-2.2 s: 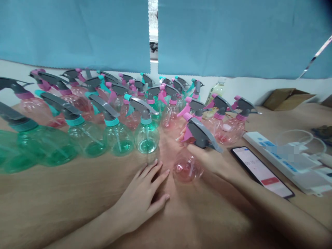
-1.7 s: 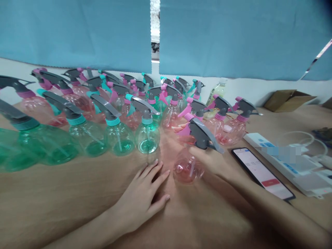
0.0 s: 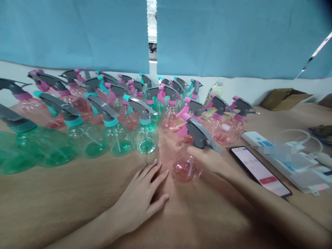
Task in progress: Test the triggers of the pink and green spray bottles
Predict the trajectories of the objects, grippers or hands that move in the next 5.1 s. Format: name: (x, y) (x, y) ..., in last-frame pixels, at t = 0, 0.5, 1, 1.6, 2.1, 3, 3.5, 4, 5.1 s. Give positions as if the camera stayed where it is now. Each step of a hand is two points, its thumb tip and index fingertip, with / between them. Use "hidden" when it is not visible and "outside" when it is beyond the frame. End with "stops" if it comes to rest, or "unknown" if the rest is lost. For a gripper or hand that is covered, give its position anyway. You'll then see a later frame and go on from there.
pink spray bottle: (190, 156) (190, 156) (191, 156) (190, 156) (190, 157) (189, 153) (172, 132) (169, 128) (171, 127)
pink spray bottle: (196, 116) (196, 116) (196, 116) (196, 116) (196, 116) (196, 116) (196, 116) (196, 116) (200, 126)

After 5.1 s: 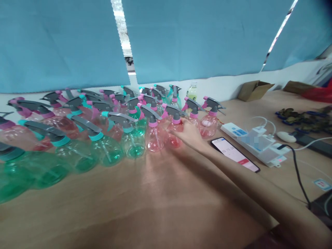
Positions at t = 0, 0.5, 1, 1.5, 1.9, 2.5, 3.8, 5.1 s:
pink spray bottle: (176, 129) (184, 145) (184, 179) (172, 178) (171, 172) (171, 166) (173, 177) (155, 162)
right hand: (169, 130)/(176, 121) (177, 147)/(187, 139) (177, 182)/(175, 151) (174, 158)/(169, 148) (179, 156)/(178, 153) (178, 154)/(172, 145) (174, 160)/(168, 142) (161, 153)/(151, 141)

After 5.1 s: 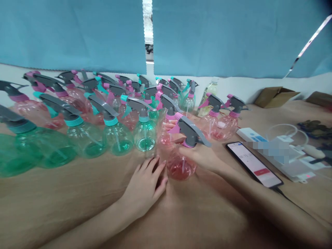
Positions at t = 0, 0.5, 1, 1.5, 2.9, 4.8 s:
right hand: (179, 146)/(169, 132) (180, 146)/(176, 145) (181, 144)/(181, 145) (183, 146)/(179, 144) (184, 148)/(185, 145) unknown

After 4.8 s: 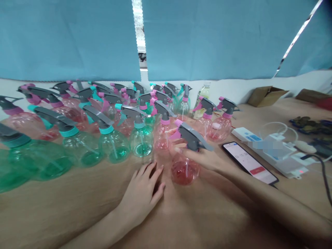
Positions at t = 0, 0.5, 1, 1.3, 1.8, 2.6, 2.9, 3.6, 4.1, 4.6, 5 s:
pink spray bottle: hidden (187, 155) (189, 155) (189, 154) (190, 155) (190, 155) (190, 155) (190, 155) (192, 156) (191, 158) (194, 161)

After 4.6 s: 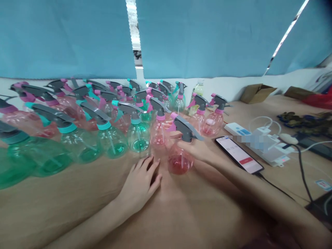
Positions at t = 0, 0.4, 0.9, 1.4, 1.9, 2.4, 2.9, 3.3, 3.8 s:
pink spray bottle: (183, 148) (183, 148) (183, 151) (188, 133) (181, 122) stops
pink spray bottle: (199, 118) (199, 118) (199, 118) (199, 118) (199, 118) (199, 118) (199, 117) (203, 123) (189, 156)
left hand: (159, 174)/(160, 163) (159, 173)/(159, 162) (159, 173)/(158, 161) (159, 174)/(159, 162) (159, 173)/(159, 162) (160, 173)/(159, 161) (159, 173)/(159, 162) (160, 173)/(159, 161) (178, 181)/(168, 151)
right hand: (178, 142)/(171, 137) (170, 143)/(171, 133) (175, 160)/(183, 143) (183, 136)/(189, 129) (176, 125)/(182, 118) (194, 122)/(197, 118) (194, 119)/(200, 113) (197, 123)/(203, 119) (176, 168)/(182, 151)

